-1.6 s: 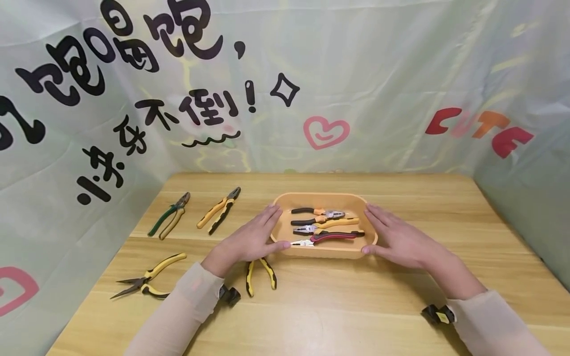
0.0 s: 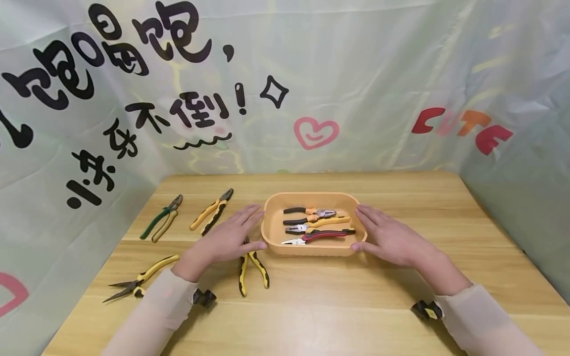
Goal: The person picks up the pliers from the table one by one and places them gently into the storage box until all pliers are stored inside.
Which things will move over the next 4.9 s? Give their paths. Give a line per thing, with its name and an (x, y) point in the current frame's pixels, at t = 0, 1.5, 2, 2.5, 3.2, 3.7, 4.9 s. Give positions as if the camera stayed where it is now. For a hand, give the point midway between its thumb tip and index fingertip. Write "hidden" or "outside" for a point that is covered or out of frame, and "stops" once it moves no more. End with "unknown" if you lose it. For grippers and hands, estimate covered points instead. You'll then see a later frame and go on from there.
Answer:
yellow and black needle-nose pliers: (250, 261) (250, 263) (248, 265) (243, 263) (235, 255) (230, 239) (255, 212)
left hand: (269, 228) (267, 269) (265, 262) (255, 258) (242, 255) (236, 239) (260, 215)

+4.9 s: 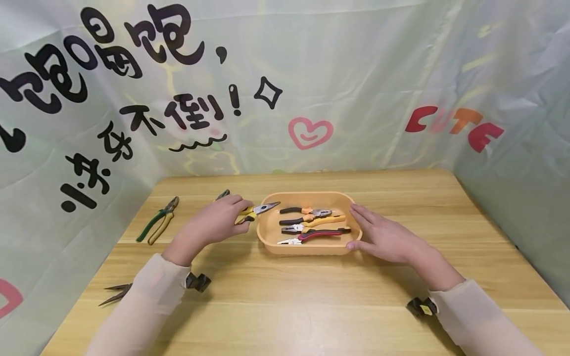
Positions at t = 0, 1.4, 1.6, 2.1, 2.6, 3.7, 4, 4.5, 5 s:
yellow and black needle-nose pliers: (250, 213) (291, 202) (294, 203) (300, 205) (308, 207) (309, 213) stops
left hand: (256, 215) (298, 204) (302, 205) (308, 205) (314, 207) (314, 214) (314, 214) (321, 214) (313, 216)

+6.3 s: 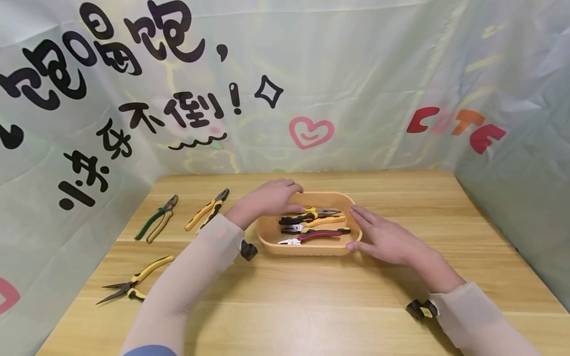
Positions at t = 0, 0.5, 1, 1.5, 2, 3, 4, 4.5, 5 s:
left hand: (309, 201) (292, 194) (273, 192) (255, 192) (242, 197) (225, 205) (218, 206) stops

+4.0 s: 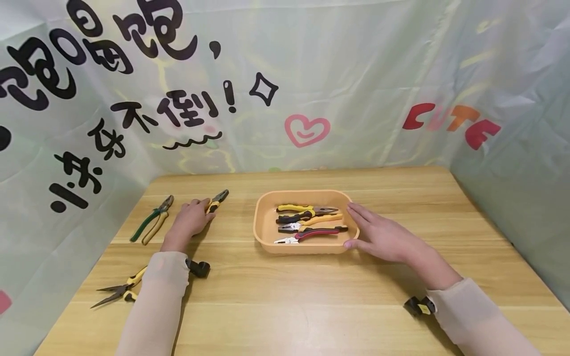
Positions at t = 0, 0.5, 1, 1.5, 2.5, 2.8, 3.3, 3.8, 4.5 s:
orange-yellow and black combination pliers: (210, 207) (209, 207) (211, 209) (213, 206) (219, 201) (225, 200) (234, 196) (249, 196) (268, 199)
left hand: (214, 206) (213, 206) (216, 207) (217, 204) (224, 200) (228, 200) (239, 197) (254, 196) (273, 200)

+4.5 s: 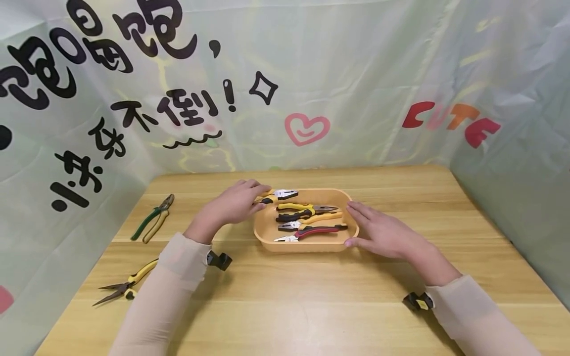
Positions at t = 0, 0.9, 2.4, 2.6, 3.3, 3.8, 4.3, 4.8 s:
orange-yellow and black combination pliers: (268, 197) (294, 204) (310, 217) (311, 218) (308, 220) stops
left hand: (273, 198) (298, 206) (317, 219) (318, 218) (315, 222) (314, 225) stops

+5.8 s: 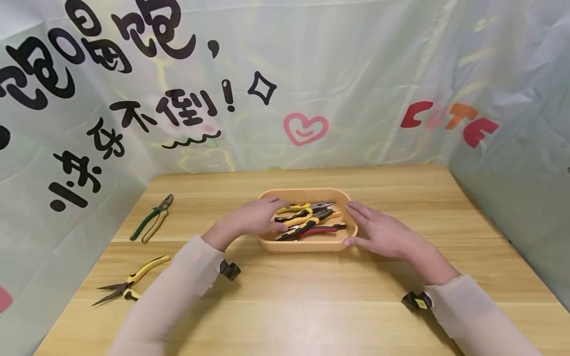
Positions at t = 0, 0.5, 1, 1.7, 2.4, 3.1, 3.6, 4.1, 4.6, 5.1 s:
large yellow long-nose pliers: (129, 285) (129, 285) (129, 285) (129, 285) (129, 285) (129, 285) (129, 285) (129, 285) (136, 288) (143, 281)
left hand: (294, 218) (279, 216) (265, 217) (237, 233) (208, 247) (189, 259) (180, 268) (168, 277) (157, 283) (166, 275)

